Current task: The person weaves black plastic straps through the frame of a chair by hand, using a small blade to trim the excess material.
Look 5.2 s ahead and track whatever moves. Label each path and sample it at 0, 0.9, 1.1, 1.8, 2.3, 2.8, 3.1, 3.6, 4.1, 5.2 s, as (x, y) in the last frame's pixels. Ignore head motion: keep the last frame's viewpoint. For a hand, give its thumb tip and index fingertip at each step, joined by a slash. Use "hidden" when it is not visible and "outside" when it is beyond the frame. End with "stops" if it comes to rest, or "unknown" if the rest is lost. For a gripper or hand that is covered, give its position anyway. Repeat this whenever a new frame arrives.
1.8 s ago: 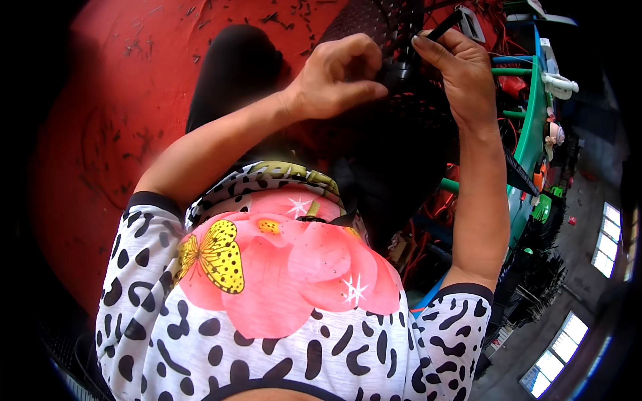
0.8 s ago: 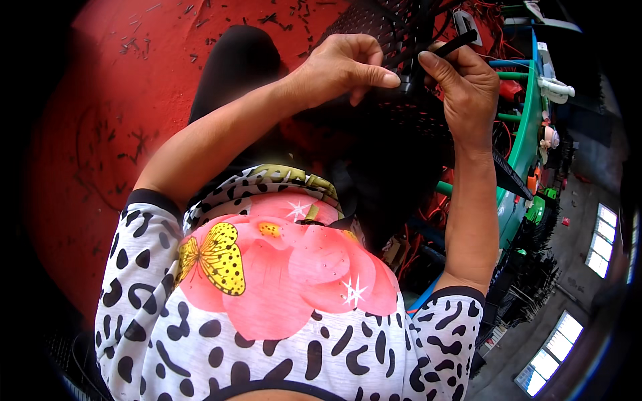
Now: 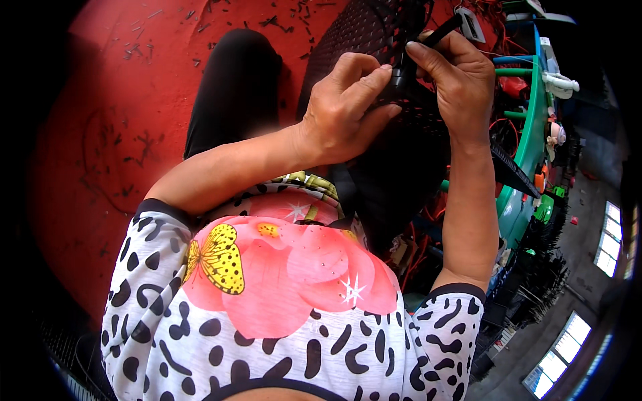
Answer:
black woven chair frame with loose strap ends: (399, 74) (388, 83) (385, 78) (376, 82) (388, 57) (379, 62) (363, 53) (361, 75) (381, 51) (384, 56)
left hand: (386, 101)/(394, 66) (365, 90)/(372, 70) (376, 83)/(378, 64) (366, 74)/(370, 45) (381, 63)/(371, 46) (371, 57)/(363, 38) (364, 52)/(358, 28) (358, 44)/(358, 27) (375, 36)/(376, 28) (385, 26)/(387, 30)
right hand: (413, 41)/(414, 41) (413, 46)/(407, 36) (405, 48)/(400, 29) (389, 38)/(384, 47) (393, 29)/(396, 41) (381, 29)/(390, 40) (379, 25)/(383, 28) (373, 21)/(382, 23) (388, 35)/(384, 14) (386, 17)/(394, 27)

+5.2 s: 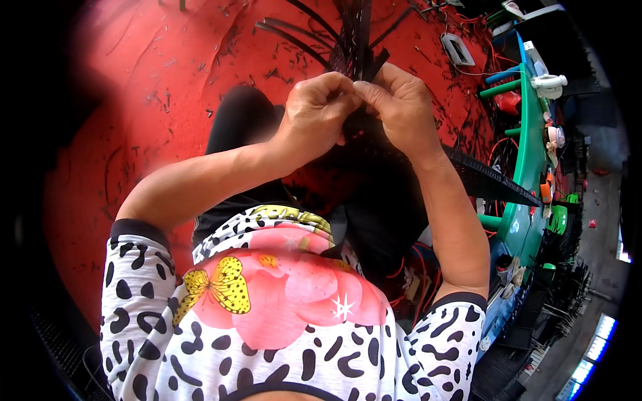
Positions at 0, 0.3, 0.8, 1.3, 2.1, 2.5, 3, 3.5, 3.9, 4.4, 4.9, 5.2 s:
black woven chair frame with loose strap ends: (361, 120) (358, 123) (346, 126) (339, 125) (380, 118) (395, 145) (408, 149) (428, 170) (472, 160) (477, 167) (442, 188) (442, 187)
left hand: (357, 93)/(359, 95) (335, 106)/(338, 100) (313, 47)/(314, 30) outside/(358, 3) (287, 27)/(309, 35) (278, 53)/(307, 66) (285, 21)/(291, 36) (487, 162)/(479, 142) (420, 189)/(442, 155) (445, 169)/(453, 156) (447, 168)/(453, 149) (446, 164)/(453, 150)
right hand: (355, 84)/(365, 91) (363, 89)/(371, 97) (360, 113)/(363, 117) (348, 175)/(366, 188) (464, 121)/(467, 130) (458, 153)/(467, 158) (446, 165)/(455, 170) (434, 170)/(438, 163) (424, 180)/(430, 168) (431, 177)/(450, 156) (431, 198)/(457, 178) (434, 194)/(452, 183)

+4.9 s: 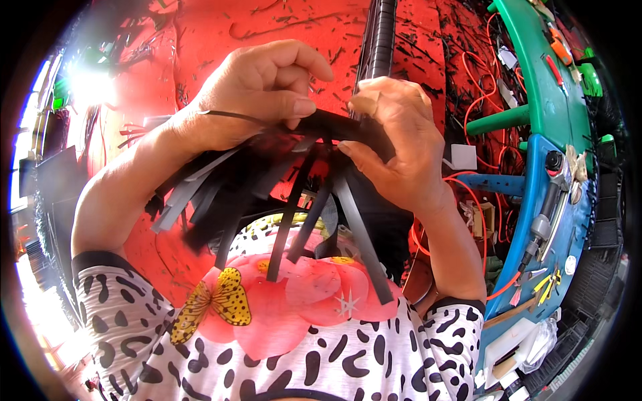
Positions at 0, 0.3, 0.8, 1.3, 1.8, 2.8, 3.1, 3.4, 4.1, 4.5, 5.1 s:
black woven chair frame with loose strap ends: (343, 125) (340, 125) (378, 66) (365, 125) (368, 126) (375, 119) (375, 119) (374, 115) (384, 111) (383, 119) (379, 123)
left hand: (314, 104)/(328, 74) (307, 102)/(321, 77) (335, 131)/(325, 119) (333, 121)/(325, 120) (334, 120)/(328, 119) (343, 115)/(336, 111) (343, 118)/(332, 115) (345, 123)/(333, 118) (355, 121)/(338, 115) (351, 122)/(337, 117) (350, 126)/(335, 119)
right hand: (351, 142)/(354, 101) (349, 136)/(356, 111) (345, 130)/(351, 116) (373, 141)/(398, 94) (378, 131)/(390, 112) (371, 129)/(390, 81) (373, 132)/(413, 80) (385, 110)/(404, 64) (388, 133)/(409, 103) (361, 133)/(396, 109) (380, 138)/(409, 108)

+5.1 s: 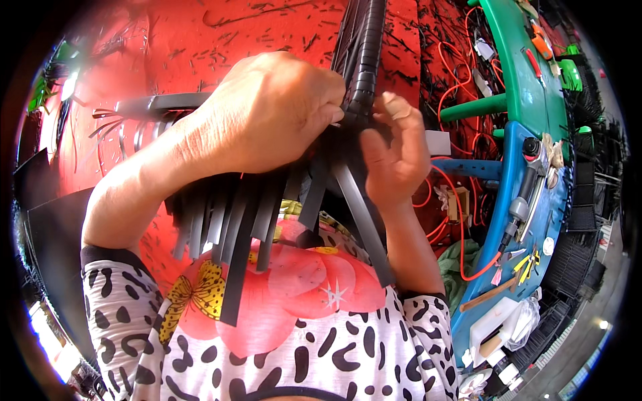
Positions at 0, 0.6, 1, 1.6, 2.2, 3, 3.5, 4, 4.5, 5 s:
black woven chair frame with loose strap ends: (357, 108) (359, 102) (355, 104) (348, 99) (345, 92) (350, 96) (354, 91) (357, 87) (355, 89) (364, 91)
left hand: (327, 111)/(311, 104) (325, 113)/(310, 107) (323, 114)/(312, 106) (306, 111)/(297, 108) (307, 104)/(297, 100) (309, 104)/(301, 103) (312, 107)/(306, 105) (316, 106)/(306, 101) stops
right hand: (356, 124)/(387, 94) (339, 121)/(379, 86) (375, 95)/(381, 81) (360, 110)/(362, 95) (351, 115)/(357, 89) (359, 110)/(363, 83) (361, 92)/(367, 75) (370, 89)/(375, 72) (368, 76)/(378, 68) (377, 75)/(388, 65)

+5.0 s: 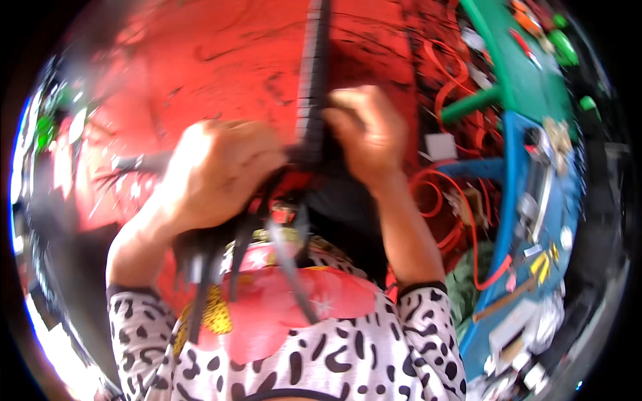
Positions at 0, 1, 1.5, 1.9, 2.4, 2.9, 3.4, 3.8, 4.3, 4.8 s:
black woven chair frame with loose strap ends: (311, 130) (307, 133) (299, 127) (300, 131) (304, 127) (308, 131) (304, 132) (298, 135) (291, 138) (286, 142)
small metal blade with pink ribbon: (528, 255) (528, 255) (534, 261) (374, 161) (340, 167) (316, 174) (324, 162) (327, 151) (301, 135) (298, 132)
left hand: (270, 156)/(260, 153) (250, 134)/(241, 137) (278, 154)/(268, 148) (274, 160)/(282, 128) (266, 179)/(290, 131) (274, 176)/(287, 149) (273, 173)/(284, 151) (260, 180)/(271, 157) (252, 190)/(261, 165) (252, 203)/(264, 167)
right hand: (326, 108)/(334, 96) (528, 238)/(535, 240) (542, 248)/(552, 242) (423, 206)/(425, 165) (388, 210)/(383, 167) (393, 212)/(378, 164) (383, 191)/(376, 153) (387, 188)/(374, 158) (398, 181)/(377, 145) (405, 159)/(369, 136)

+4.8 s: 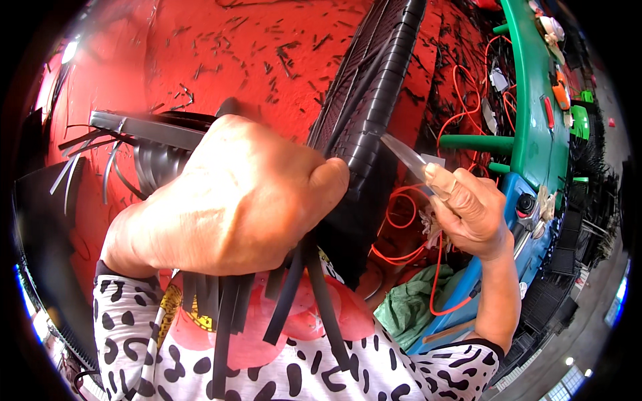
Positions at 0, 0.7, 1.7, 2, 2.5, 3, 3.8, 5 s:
black woven chair frame with loose strap ends: (357, 145) (358, 149) (351, 141) (363, 142) (366, 135) (363, 143) (368, 137) (352, 120)
small metal blade with pink ribbon: (417, 166) (421, 165) (430, 164) (437, 164) (443, 177) (426, 187) (415, 185) (401, 180)
left hand: (292, 197)/(323, 163) (293, 200)/(329, 167) (301, 207)/(332, 171) (302, 212)/(346, 168) (302, 203)/(339, 161) (298, 205)/(343, 165) (300, 200)/(369, 143) (273, 166)/(343, 128)
right hand: (436, 192)/(425, 167) (444, 199)/(432, 164) (465, 202)/(443, 156) (461, 205)/(445, 166) (444, 231)/(448, 190) (433, 229)/(440, 195) (412, 223)/(420, 192) (404, 226)/(409, 192)

